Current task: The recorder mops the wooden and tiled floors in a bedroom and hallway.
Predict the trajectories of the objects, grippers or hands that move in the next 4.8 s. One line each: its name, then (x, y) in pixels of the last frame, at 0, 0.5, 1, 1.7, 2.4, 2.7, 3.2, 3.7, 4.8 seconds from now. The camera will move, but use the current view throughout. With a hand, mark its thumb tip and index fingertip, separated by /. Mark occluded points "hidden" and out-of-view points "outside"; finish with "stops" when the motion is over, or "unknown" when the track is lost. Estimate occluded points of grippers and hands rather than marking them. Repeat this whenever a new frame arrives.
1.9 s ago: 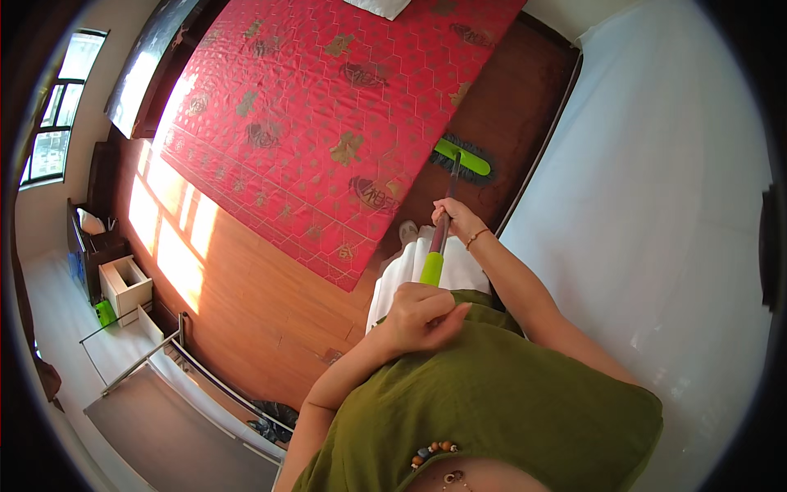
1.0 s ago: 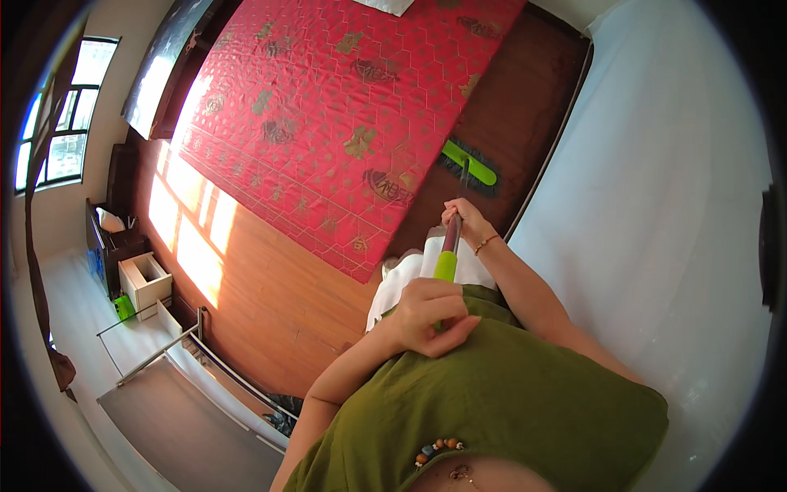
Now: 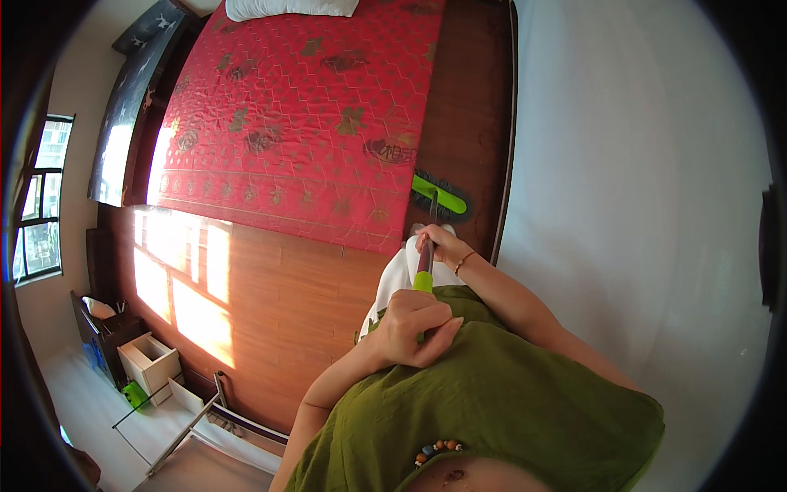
green flat mop with grey fringe and metal pole: (435, 194) (458, 165) (470, 216) (474, 218) (451, 284) (434, 328) (387, 370) (314, 346) (303, 379)
left hand: (458, 318)/(432, 330) (508, 323)/(490, 328) (489, 359)/(465, 369) (493, 372)/(477, 381) (441, 423)/(418, 425) (398, 452)/(379, 447) (359, 480)/(341, 476) (344, 455)/(336, 460) (345, 466)/(340, 472)
right hand: (416, 230)/(424, 231) (453, 209)/(455, 214) (437, 247)/(438, 253) (441, 256)/(445, 260) (419, 290)/(418, 294) (409, 319)/(412, 322) (371, 353)/(373, 356) (317, 344)/(321, 347) (325, 379)/(326, 381)

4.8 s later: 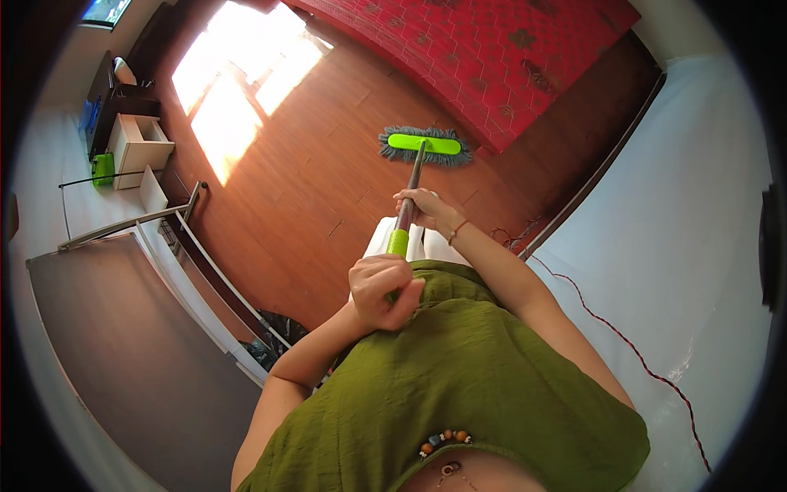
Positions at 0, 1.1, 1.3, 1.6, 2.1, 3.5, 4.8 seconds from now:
green flat mop with grey fringe and metal pole: (423, 146) (466, 205) (458, 197) (376, 190) (315, 175) (400, 362) (364, 408)
left hand: (432, 284)/(410, 295) (423, 327)/(409, 337) (408, 311)/(394, 319) (299, 300)/(291, 308) (229, 311)/(219, 307) (315, 411)/(300, 401) (338, 425)/(321, 414)
right hand: (398, 193)/(398, 196) (445, 219)/(444, 221) (443, 211)/(442, 212) (375, 208)/(375, 208) (318, 207)/(319, 210) (387, 323)/(386, 325) (360, 354)/(359, 354)

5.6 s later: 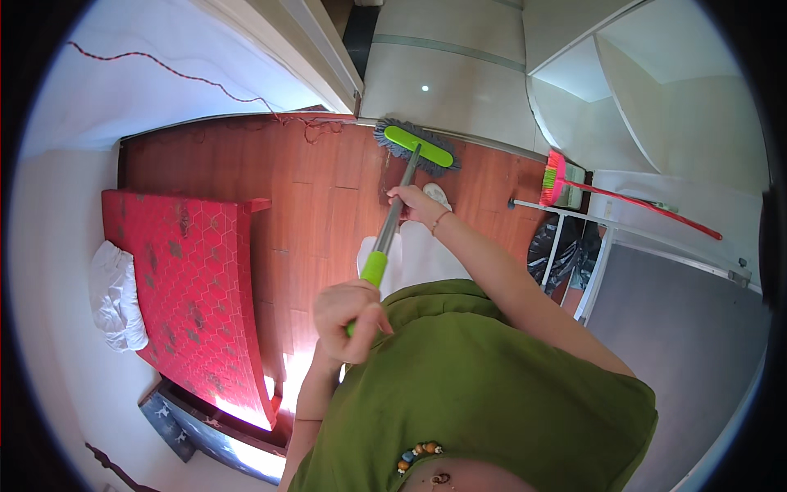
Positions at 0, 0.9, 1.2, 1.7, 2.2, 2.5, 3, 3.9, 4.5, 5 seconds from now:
green flat mop with grey fringe and metal pole: (417, 149) (471, 125) (427, 101) (422, 65) (438, 76) (430, 34) outside outside outside outside
left hand: (368, 297)/(373, 319) (424, 250)/(426, 262) (388, 272)/(365, 239) (451, 201)/(422, 179) (414, 201)/(423, 207) (414, 146)/(422, 155) (398, 20)/(402, 28) outside outside outside
right hand: (387, 192)/(390, 195) (424, 166)/(427, 170) (377, 187)/(378, 189) (396, 145)/(399, 145) (394, 158)/(397, 157) (394, 120)/(396, 119) (382, 37)/(383, 40) outside outside outside

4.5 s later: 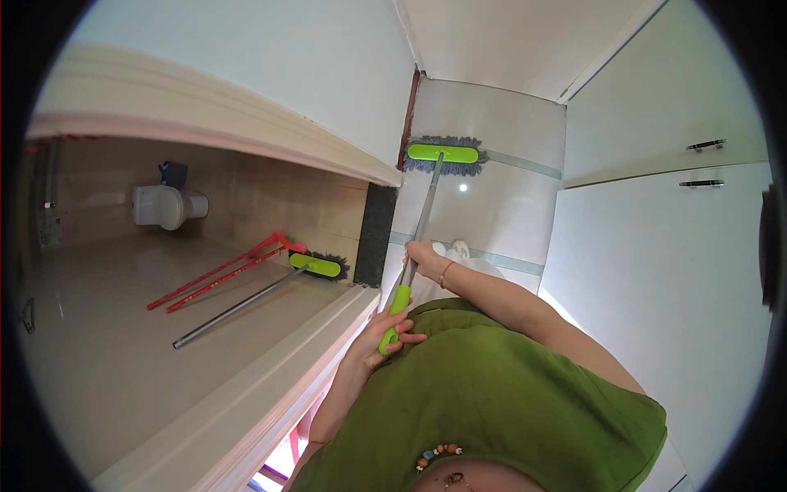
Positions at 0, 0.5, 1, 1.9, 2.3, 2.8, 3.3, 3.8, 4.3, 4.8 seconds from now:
green flat mop with grey fringe and metal pole: (440, 156) (452, 83) (452, 44) (546, 58) (572, 71) (586, 82) (602, 101) (608, 103) (616, 95) (620, 84)
left hand: (402, 311)/(410, 301) (415, 185)/(422, 188) (379, 89)/(378, 75) (531, 82)/(548, 83) (561, 89)/(580, 93) (563, 57)/(574, 61) (573, 50)/(577, 55) (581, 36)/(584, 41) (600, 11)/(603, 17) (615, 7)/(619, 14)
right hand: (404, 246)/(404, 247) (415, 159)/(415, 158) (402, 103)/(401, 103) (492, 91)/(492, 93) (520, 96)/(521, 99) (531, 88)/(534, 92) (544, 89)/(545, 94) (547, 80)/(549, 86) (562, 65)/(562, 70) (570, 67)/(570, 69)

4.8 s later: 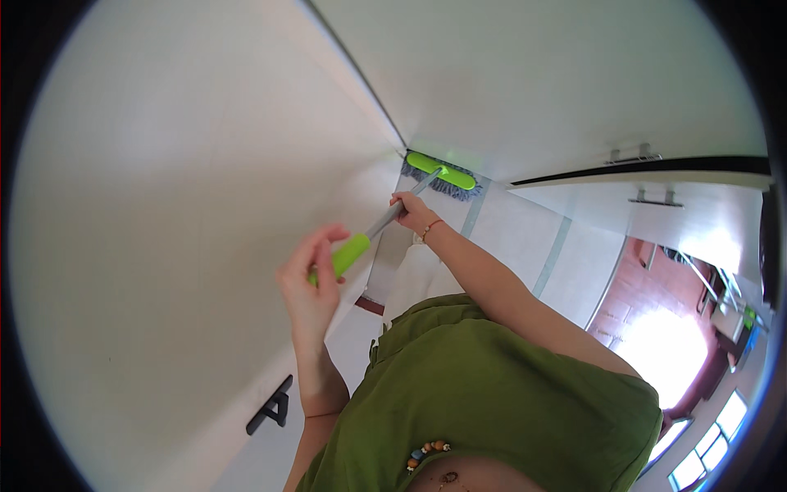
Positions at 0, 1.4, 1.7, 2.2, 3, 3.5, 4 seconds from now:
green flat mop with grey fringe and metal pole: (440, 171) (562, 264) (516, 227) (510, 244) (606, 300) (587, 339) (542, 306)
left hand: (325, 243)/(338, 231) (455, 285)/(473, 286) (403, 326)/(432, 314) (439, 367)/(473, 366) (567, 366)/(577, 370) (543, 366)/(538, 364) (476, 322)/(469, 321)
right hand: (392, 192)/(395, 195) (487, 262)/(485, 251) (424, 246)/(421, 238) (427, 280)/(427, 267) (542, 292)/(549, 299) (528, 312)/(534, 316) (467, 263)/(470, 262)

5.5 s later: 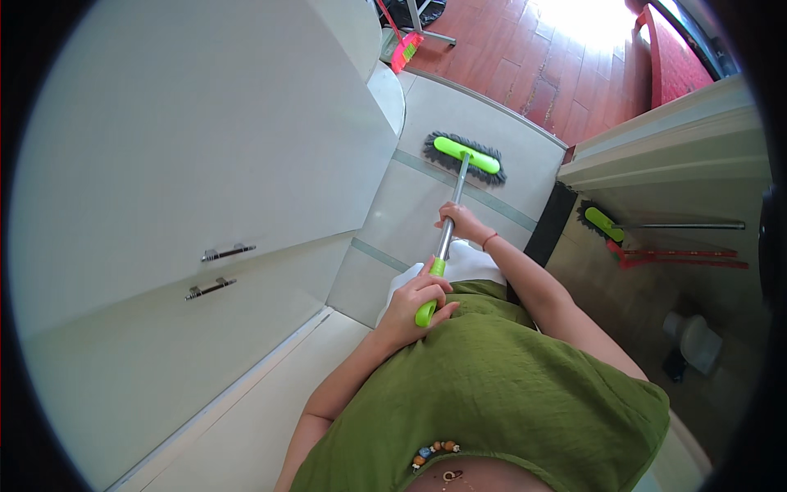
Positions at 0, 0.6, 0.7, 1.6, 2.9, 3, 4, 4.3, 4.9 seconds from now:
green flat mop with grey fringe and metal pole: (466, 156) (454, 64) (455, 63) (553, 105) (480, 31) (475, 26) outside outside outside
left hand: (450, 299)/(436, 305) (443, 170)/(430, 171) (448, 175)/(434, 173) (518, 207)/(507, 203) (445, 55)/(432, 59) (440, 50)/(428, 54) (538, 6)/(527, 3) outside (535, 24)/(537, 22)
right hand: (437, 225)/(444, 221) (417, 153)/(421, 143) (420, 153)/(425, 142) (506, 164)/(512, 158) (443, 87)/(445, 82) (435, 82)/(438, 77) (495, 37)/(503, 41) (496, 11)/(499, 14) (514, 37)/(519, 36)

